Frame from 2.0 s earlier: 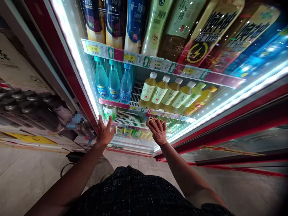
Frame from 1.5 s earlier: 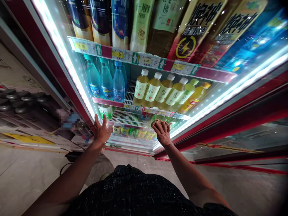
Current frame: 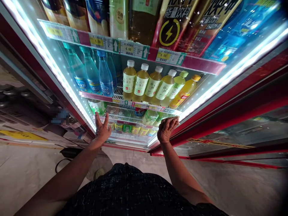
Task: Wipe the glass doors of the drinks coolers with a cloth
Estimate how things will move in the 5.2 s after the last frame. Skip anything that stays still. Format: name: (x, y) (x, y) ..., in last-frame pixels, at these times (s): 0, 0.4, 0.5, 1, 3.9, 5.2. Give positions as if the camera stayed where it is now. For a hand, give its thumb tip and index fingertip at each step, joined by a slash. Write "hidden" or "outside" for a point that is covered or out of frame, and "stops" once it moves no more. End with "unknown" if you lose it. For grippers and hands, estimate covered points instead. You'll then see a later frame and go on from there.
beige and brown patterned cloth: (170, 121) (167, 124) (167, 125) (163, 126) (112, 121) (92, 117)
left hand: (109, 126)/(107, 114) (110, 127)/(107, 113) (110, 127)/(107, 113) (109, 128)/(107, 114) (92, 128)/(92, 116) (86, 127)/(82, 114)
right hand: (161, 126)/(167, 121) (159, 126)/(171, 123) (161, 126)/(172, 124) (164, 123)/(174, 125) (112, 117)/(114, 116) unknown

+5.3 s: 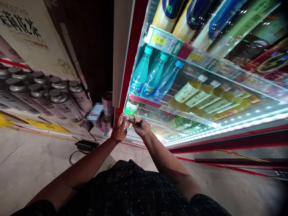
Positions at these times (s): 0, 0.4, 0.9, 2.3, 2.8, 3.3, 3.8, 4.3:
beige and brown patterned cloth: (135, 120) (130, 120) (128, 121) (131, 117) (129, 118) (127, 121) (127, 121) (132, 122)
right hand: (136, 118)/(136, 114) (130, 117)/(128, 113) (128, 121)/(128, 115) (130, 123)/(123, 116) (127, 124)/(121, 119) (125, 126)/(119, 122) (128, 127)/(120, 122) (132, 127)/(125, 123)

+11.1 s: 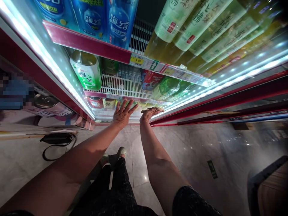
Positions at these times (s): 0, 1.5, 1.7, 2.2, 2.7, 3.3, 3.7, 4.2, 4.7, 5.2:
beige and brown patterned cloth: (152, 110) (138, 104) (137, 99) (119, 103) (106, 102) (99, 101) (100, 99) (98, 100) (100, 101) (99, 106)
left hand: (127, 114)/(137, 105) (117, 117)/(124, 107) (115, 118)/(120, 107) (108, 118)/(114, 108) (104, 118)/(105, 108) (99, 115)/(93, 104) (100, 115)/(94, 103) (102, 117)/(94, 103) (104, 117)/(95, 104) (95, 127)/(85, 115)
right hand: (150, 104)/(152, 102) (131, 105)/(143, 102) (128, 106)/(132, 98) (121, 111)/(113, 106) (111, 110)/(100, 106) (106, 109)/(92, 103) (109, 109)/(94, 103) (109, 109)/(93, 104) (110, 109)/(95, 104) (104, 112)/(91, 110)

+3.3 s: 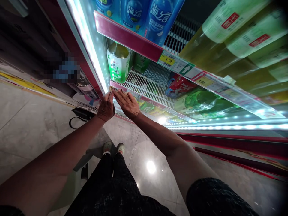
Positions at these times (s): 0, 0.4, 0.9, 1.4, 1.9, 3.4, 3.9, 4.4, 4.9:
beige and brown patterned cloth: (118, 92) (118, 90) (117, 91) (119, 92) (117, 97) (120, 99) (123, 97) (111, 93) (113, 92)
left hand: (114, 104)/(113, 93) (115, 105)/(113, 92) (116, 107)/(113, 93) (117, 108)/(114, 94) (108, 114)/(103, 100) unknown
right hand: (121, 101)/(112, 92) (124, 102)/(113, 92) (124, 102)/(112, 93) (124, 103)/(113, 93) (119, 104)/(109, 98) (121, 107)/(116, 103) (121, 106)/(116, 99) (109, 100)/(102, 94) (110, 100)/(103, 93)

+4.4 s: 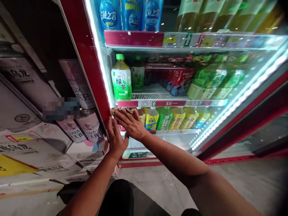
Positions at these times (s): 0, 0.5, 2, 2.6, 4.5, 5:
beige and brown patterned cloth: (123, 112) (124, 111) (165, 105) (189, 113) (223, 121) (218, 120)
left hand: (127, 130)/(114, 118) (125, 132)/(114, 118) (130, 125)/(122, 111) (130, 125)/(121, 111) unknown
right hand: (122, 124)/(113, 116) (122, 125)/(113, 117) (159, 115)/(159, 106) (179, 116)/(190, 107) (223, 114)/(233, 107) (219, 118)/(225, 115)

